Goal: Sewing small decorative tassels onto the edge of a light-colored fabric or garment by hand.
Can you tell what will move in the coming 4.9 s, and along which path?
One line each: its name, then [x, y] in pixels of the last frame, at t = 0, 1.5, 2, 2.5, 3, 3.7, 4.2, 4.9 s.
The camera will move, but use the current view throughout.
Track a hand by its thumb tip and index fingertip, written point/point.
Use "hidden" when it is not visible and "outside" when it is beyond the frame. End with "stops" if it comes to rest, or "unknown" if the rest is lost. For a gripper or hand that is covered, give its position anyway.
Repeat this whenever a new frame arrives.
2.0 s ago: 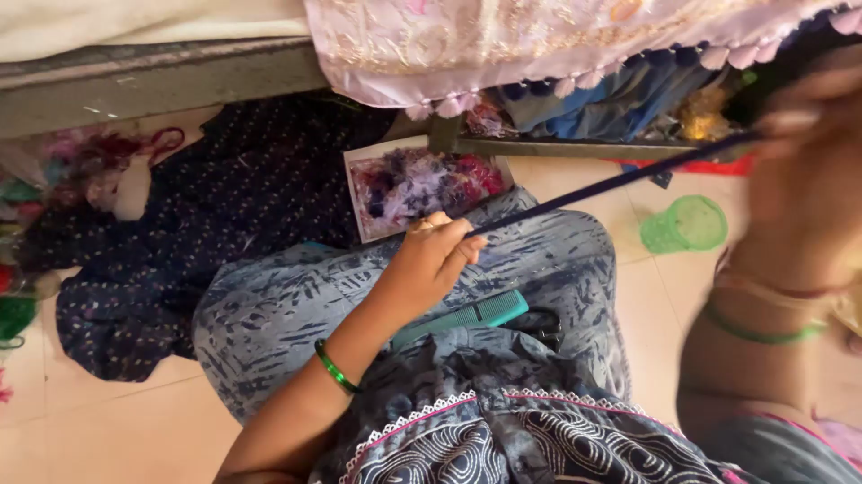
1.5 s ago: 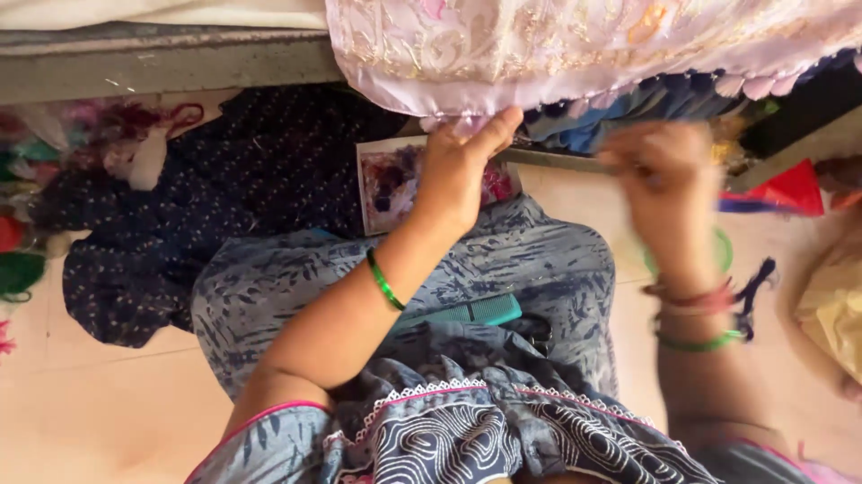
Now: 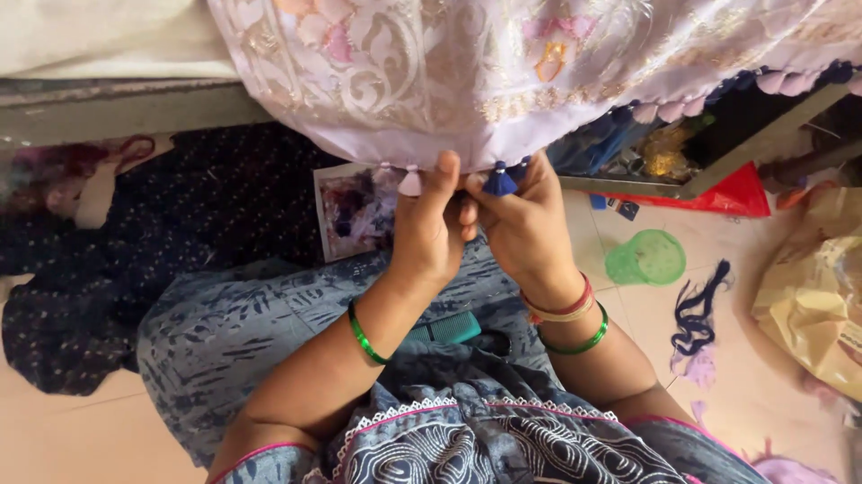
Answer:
pale pink embroidered fabric with tassels: [492, 74] [485, 83] [466, 83] [480, 89] [487, 95] [468, 81] [485, 87] [482, 87]
navy thread bundle with needle: hidden [464, 182] [461, 192] [515, 112] [586, 247] [459, 176] [465, 209] [467, 170]
left hand: [440, 160]/[465, 178] [455, 149]/[475, 163] [455, 145]/[474, 141] [454, 154]/[469, 147] [462, 182]/[474, 172] [457, 182]/[465, 178] [454, 172]/[448, 160] [470, 186]/[455, 181]
right hand: [475, 179]/[487, 151] [490, 155]/[492, 158] [512, 114]/[520, 105] unknown

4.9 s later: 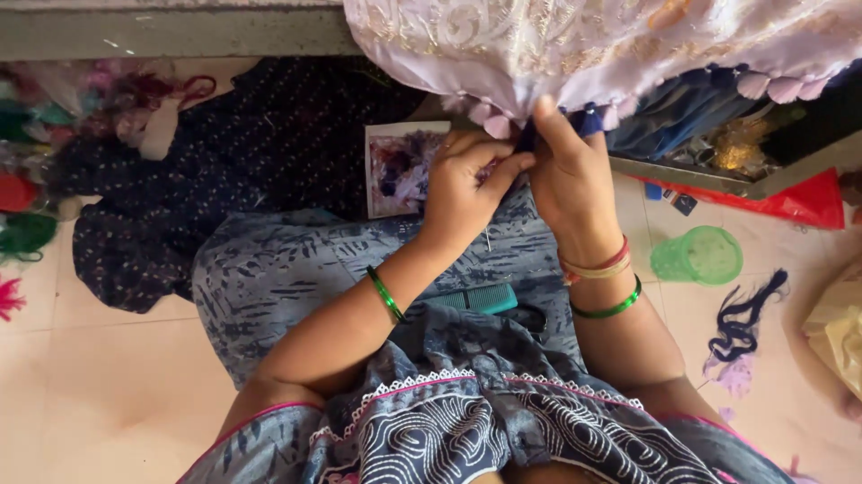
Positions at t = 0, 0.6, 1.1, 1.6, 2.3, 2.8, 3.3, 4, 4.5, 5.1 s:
pale pink embroidered fabric with tassels: [552, 51] [579, 82] [600, 106] [578, 54] [565, 50] [571, 58] [564, 60] [566, 61] [578, 61] [582, 62]
navy thread bundle with needle: [525, 141] [520, 156] [516, 167] [524, 142] [508, 165] [537, 153] [517, 195] hidden hidden hidden
teal comb: [469, 300] [469, 300] [470, 309] [604, 179] [486, 287] [465, 311] stops
black-handled scissors: [523, 317] [523, 317] [523, 317] [523, 317] [523, 317] [523, 317] [523, 317] [544, 334] [640, 322] [706, 212]
right hand: [557, 101]/[537, 90] [538, 211]/[546, 198] [475, 315]/[463, 307] [606, 168]/[580, 165] [523, 294]/[494, 275] [574, 112]/[536, 129] [542, 152]/[526, 166] [575, 371]/[576, 345] [656, 374]/[661, 349] [736, 281]/[758, 256]

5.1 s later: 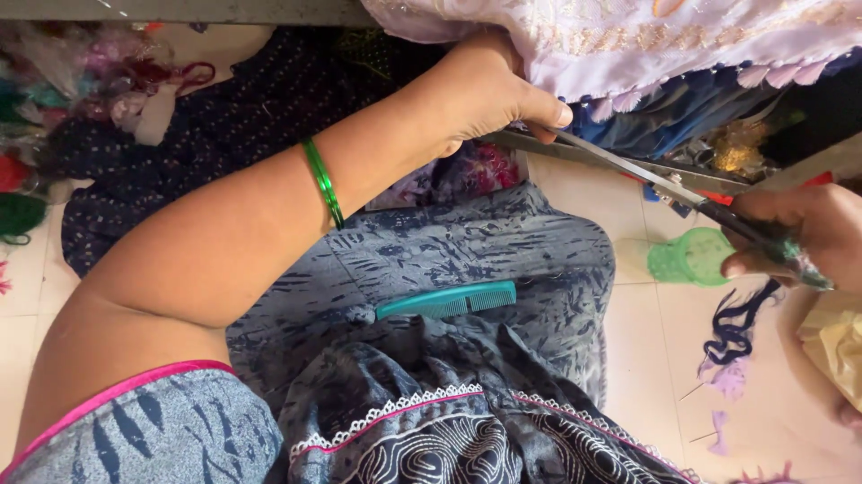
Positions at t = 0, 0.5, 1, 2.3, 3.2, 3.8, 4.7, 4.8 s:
pale pink embroidered fabric with tassels: [586, 40] [582, 42] [586, 42] [609, 18] [614, 19] [599, 32] [584, 30] [585, 31]
navy thread bundle with needle: hidden hidden hidden [546, 165] [537, 171] [532, 175] [536, 150] [534, 160]
black-handled scissors: [700, 204] [701, 207] [693, 205] [534, 337] stops
thin silver thread: hidden hidden hidden hidden hidden hidden [778, 294] [859, 341]
left hand: [564, 120]/[556, 112] [564, 109]/[564, 89] [564, 112]/[560, 93] [566, 127]/[557, 113] [561, 133]/[563, 132] [558, 132]/[562, 128] [535, 112]/[540, 121] [538, 115]/[540, 125]
right hand: [724, 276]/[747, 251] [720, 277]/[739, 247] [707, 273]/[720, 239] [573, 131]/[554, 143] outside outside outside/[837, 261] outside

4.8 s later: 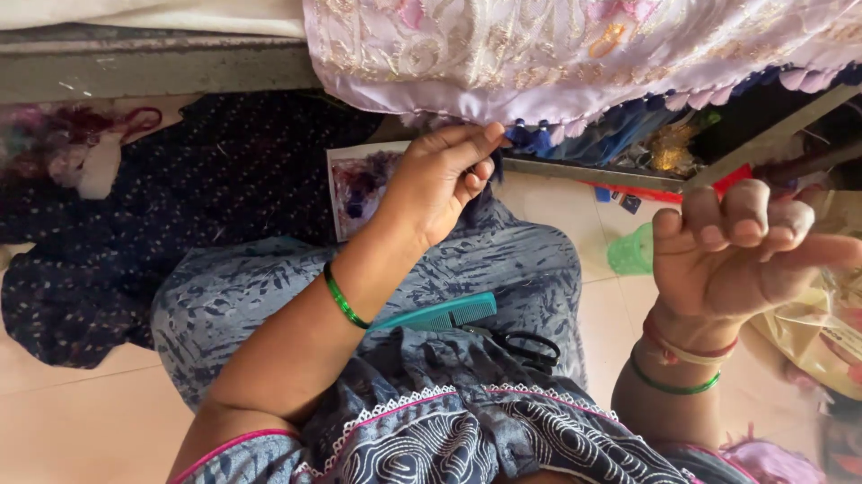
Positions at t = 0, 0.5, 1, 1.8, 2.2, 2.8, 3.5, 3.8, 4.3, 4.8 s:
pale pink embroidered fabric with tassels: [523, 54] [523, 67] [522, 74] [500, 69] [508, 70] [487, 71] [579, 41] [516, 60] [523, 61] [626, 47]
navy thread bundle with needle: [490, 175] [481, 206] [481, 214] [460, 205] [460, 204] [461, 203] [466, 186] [469, 178] [469, 188] [481, 164]
thin silver thread: [788, 317] [437, 131] [449, 134] [487, 206] [482, 194] [504, 144] stops
left hand: [489, 133]/[492, 141] [502, 149]/[517, 153] [502, 148]/[511, 155] [476, 123]/[493, 127] [482, 122]/[496, 125] [503, 161]/[495, 159] [487, 149]/[485, 128] [487, 142]/[491, 138] [490, 143]/[490, 143] [491, 132]/[486, 127]
right hand: [832, 241]/[782, 241] [491, 216]/[471, 146] [499, 224]/[481, 147] [533, 259]/[527, 232] [589, 254]/[583, 217] [515, 114]/[509, 101] [468, 103]/[464, 93] [515, 148]/[518, 142] [550, 178]/[544, 173] [490, 96]/[486, 90]

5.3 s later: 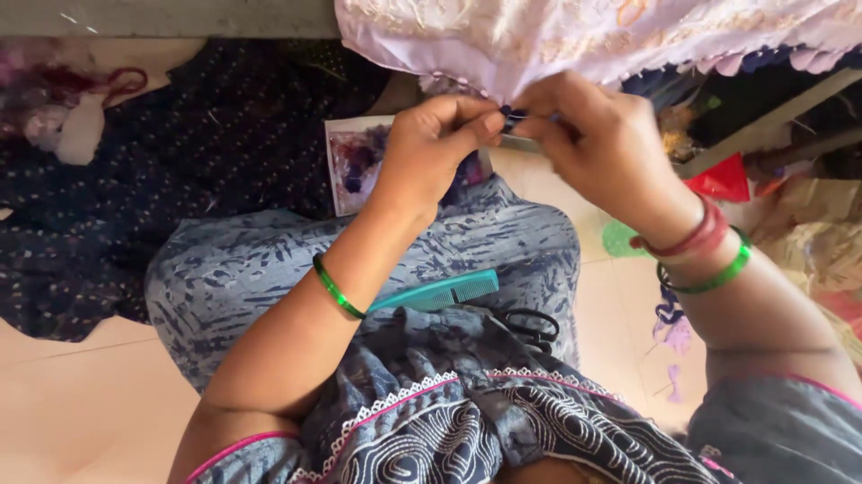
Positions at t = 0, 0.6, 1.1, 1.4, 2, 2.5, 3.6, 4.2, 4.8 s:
pale pink embroidered fabric with tassels: [545, 40] [661, 31] [526, 41] [526, 42] [529, 28] [532, 39] [503, 42] [550, 45] [539, 41]
navy thread bundle with needle: [504, 118] [495, 121] [488, 123] [481, 143] hidden hidden [523, 119] [506, 145] [506, 145]
thin silver thread: [515, 117] [509, 113] [504, 110] [497, 127] [490, 114] hidden hidden hidden [508, 110]
left hand: [498, 118]/[502, 113] [494, 117]/[500, 99] [498, 121]/[494, 112] [484, 106]/[466, 106] [491, 123]/[476, 116] [503, 132]/[503, 123] [500, 148]/[501, 143] [503, 111]/[531, 74] [484, 103]/[469, 106]
right hand: [531, 126]/[528, 105] [509, 74]/[510, 70] [516, 110]/[515, 109] [506, 108]/[508, 118] [499, 115]/[504, 113] [532, 126]/[519, 121] [556, 59]/[559, 70] [531, 128]/[534, 127] [558, 128]/[532, 119]

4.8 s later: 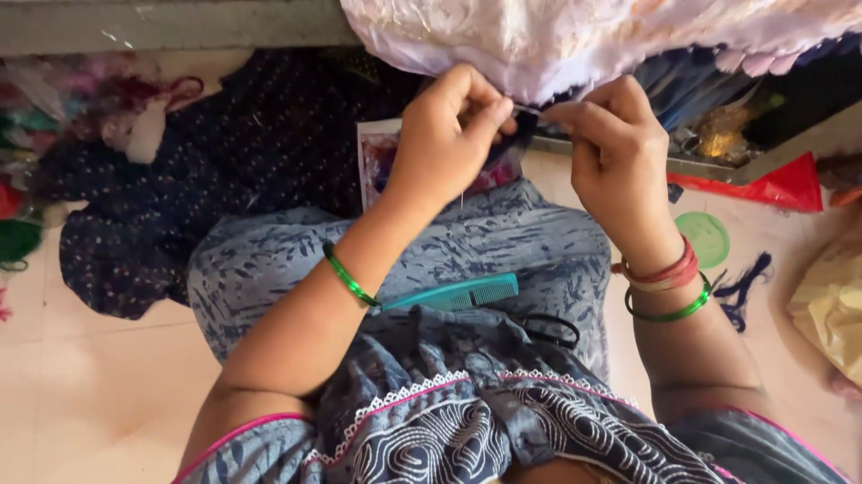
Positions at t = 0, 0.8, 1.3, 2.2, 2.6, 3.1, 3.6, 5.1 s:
pale pink embroidered fabric with tassels: [559, 40] [536, 22] [562, 42] [562, 47] [562, 48] [559, 51] [563, 60] [542, 47]
navy thread bundle with needle: [519, 134] [516, 154] [515, 164] [503, 138] [504, 135] hidden hidden [501, 151]
thin silver thread: [528, 110] [553, 116] [571, 120] [556, 139] [544, 132] [554, 143] [555, 150] [523, 120]
left hand: [504, 104]/[489, 107] [539, 115]/[537, 92] [533, 132]/[527, 126] [535, 140]/[525, 135] [534, 144]/[529, 139] [531, 160]/[535, 150] [528, 154]/[537, 150] [500, 100]/[484, 109]
right hand: [581, 126]/[553, 119] [559, 66]/[559, 52] [624, 110]/[627, 123] [690, 118]/[705, 95] [558, 140]/[559, 135] [570, 163]/[569, 156] [607, 157]/[605, 129] [542, 150]/[555, 128]

